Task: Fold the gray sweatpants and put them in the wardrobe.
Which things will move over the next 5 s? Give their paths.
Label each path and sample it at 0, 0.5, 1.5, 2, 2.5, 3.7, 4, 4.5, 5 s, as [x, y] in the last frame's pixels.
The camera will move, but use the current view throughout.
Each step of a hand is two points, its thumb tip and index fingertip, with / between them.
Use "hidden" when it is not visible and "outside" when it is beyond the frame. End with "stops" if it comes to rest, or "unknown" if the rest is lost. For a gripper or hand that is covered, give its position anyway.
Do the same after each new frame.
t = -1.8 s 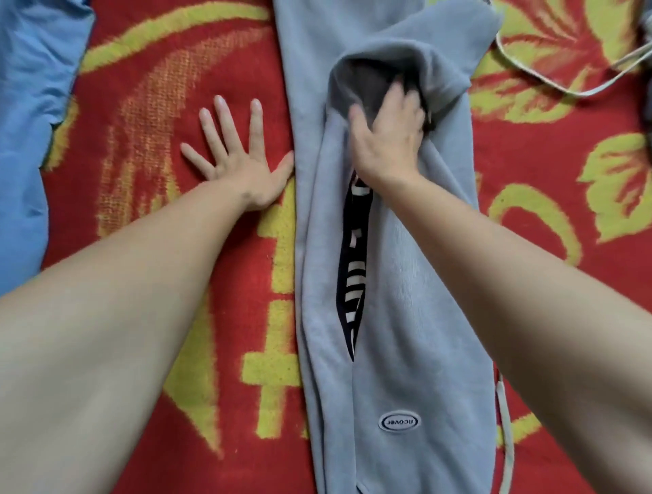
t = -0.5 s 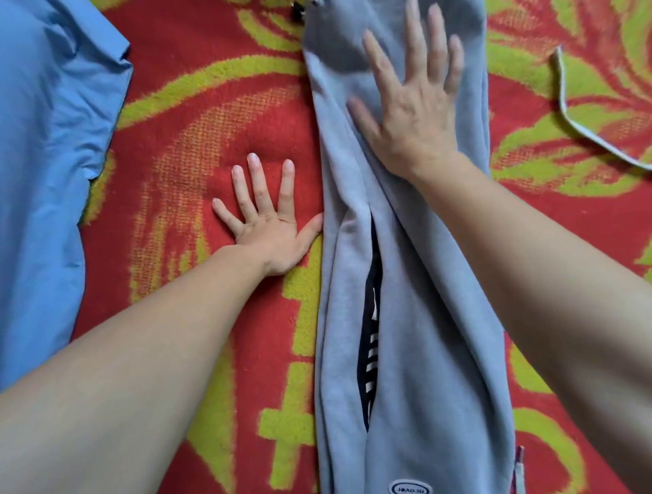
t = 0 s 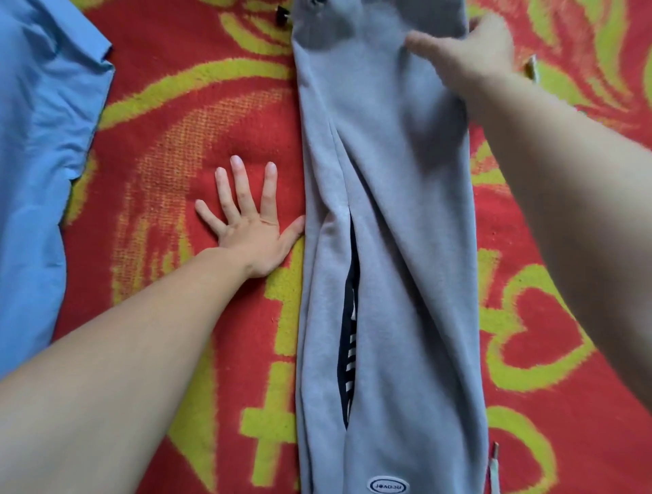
gray sweatpants: [389, 255] [392, 301] [400, 408] [400, 410] [402, 414] [398, 428] [395, 409] [392, 396] [391, 408]

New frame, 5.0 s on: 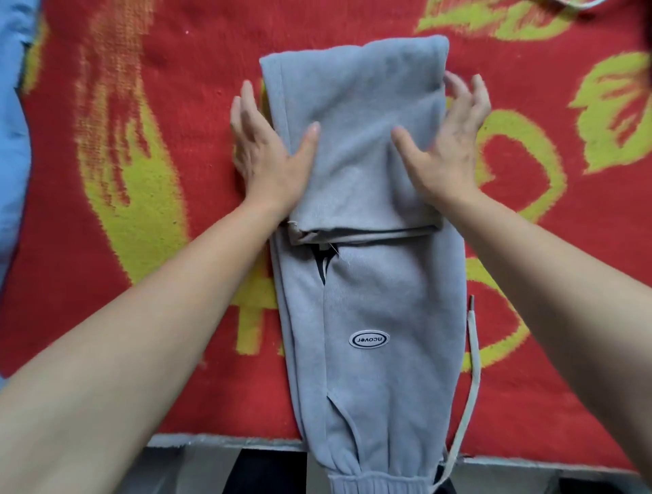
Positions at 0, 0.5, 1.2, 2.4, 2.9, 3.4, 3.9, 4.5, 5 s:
gray sweatpants: [365, 260] [378, 215] [380, 274] [372, 265] [379, 268] [410, 210] [386, 295] [381, 279] [392, 292]
left hand: [313, 128]/[243, 92] [322, 40]/[303, 10] [286, 298]/[316, 270] [364, 231]/[363, 160] [332, 223]/[331, 206] [360, 189]/[341, 144] [271, 329]/[306, 305] [361, 302]/[292, 246] [384, 323]/[406, 209]
right hand: [395, 129]/[447, 81] [464, 19]/[466, 2] [471, 301]/[450, 281] [409, 229]/[425, 169] [449, 209]/[455, 196] [515, 187]/[530, 159] [486, 354]/[452, 321] [401, 314]/[427, 277] [433, 344]/[462, 351]

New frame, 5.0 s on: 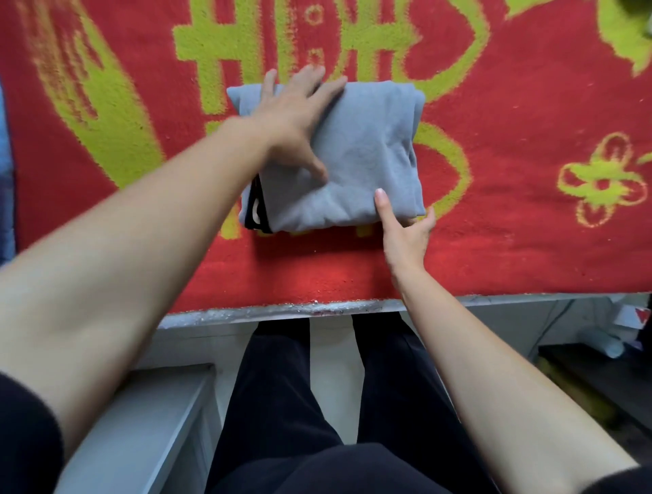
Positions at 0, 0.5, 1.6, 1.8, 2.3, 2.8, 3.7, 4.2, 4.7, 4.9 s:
gray sweatpants: [338, 158] [328, 163] [296, 131] [192, 115] hidden hidden hidden hidden hidden hidden
left hand: [331, 179]/[335, 73] [320, 161]/[271, 144] [242, 166]/[213, 128] [18, 272]/outside unknown
right hand: [377, 194]/[413, 210] [363, 137]/[379, 141] [361, 121]/[377, 110] [329, 109]/[346, 10] unknown

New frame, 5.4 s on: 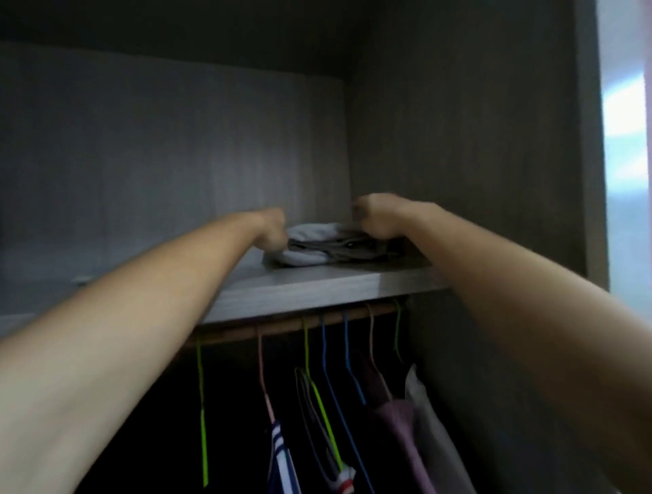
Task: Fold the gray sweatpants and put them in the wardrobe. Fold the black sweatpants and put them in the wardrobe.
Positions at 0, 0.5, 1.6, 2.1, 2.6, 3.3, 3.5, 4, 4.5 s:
gray sweatpants: [328, 244] [323, 271] hidden hidden hidden hidden hidden hidden hidden
left hand: [286, 236]/[275, 216] [280, 243]/[254, 188] unknown
right hand: [362, 222]/[358, 216] [427, 254]/[432, 202] unknown

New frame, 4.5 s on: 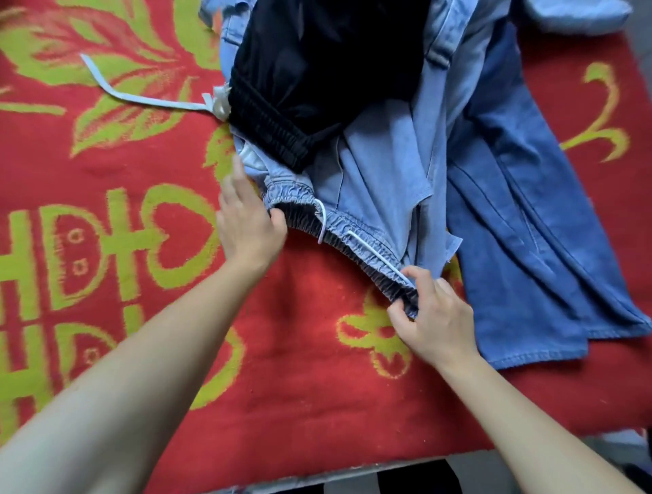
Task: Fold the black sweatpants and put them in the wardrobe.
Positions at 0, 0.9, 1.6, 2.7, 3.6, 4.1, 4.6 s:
black sweatpants with white drawstrings: [326, 61] [325, 68] hidden hidden hidden hidden outside
light blue drawstring jeans: [382, 163] [410, 213] stops
left hand: [273, 210]/[233, 158] [231, 245]/[220, 219] [116, 163]/[159, 151] unknown
right hand: [401, 299]/[407, 271] [316, 164]/[313, 166] unknown

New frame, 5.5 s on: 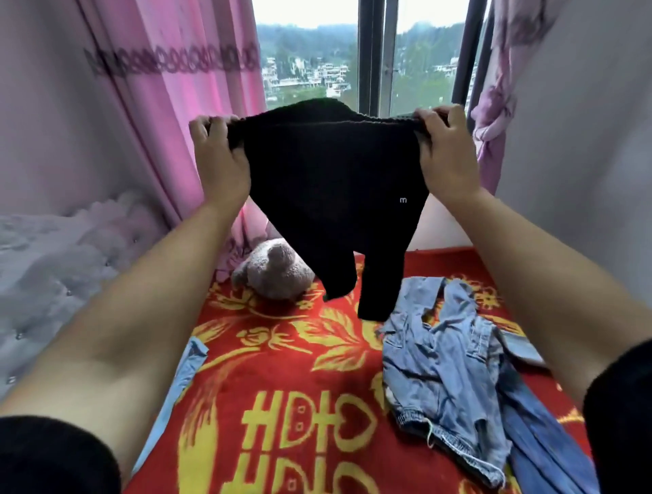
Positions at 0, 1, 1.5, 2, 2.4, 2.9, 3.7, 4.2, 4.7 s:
black sweatpants with white drawstrings: [336, 188] [337, 454] outside outside outside outside outside outside [327, 487]
left hand: [227, 158]/[234, 131] outside outside [313, 489]/[299, 464] [317, 485]/[297, 467] outside outside outside outside
right hand: [420, 134]/[416, 113] outside outside outside/[377, 465] outside/[399, 465] [411, 461]/[422, 451] [421, 454]/[423, 456] [416, 447]/[423, 449] [362, 436]/[363, 444]

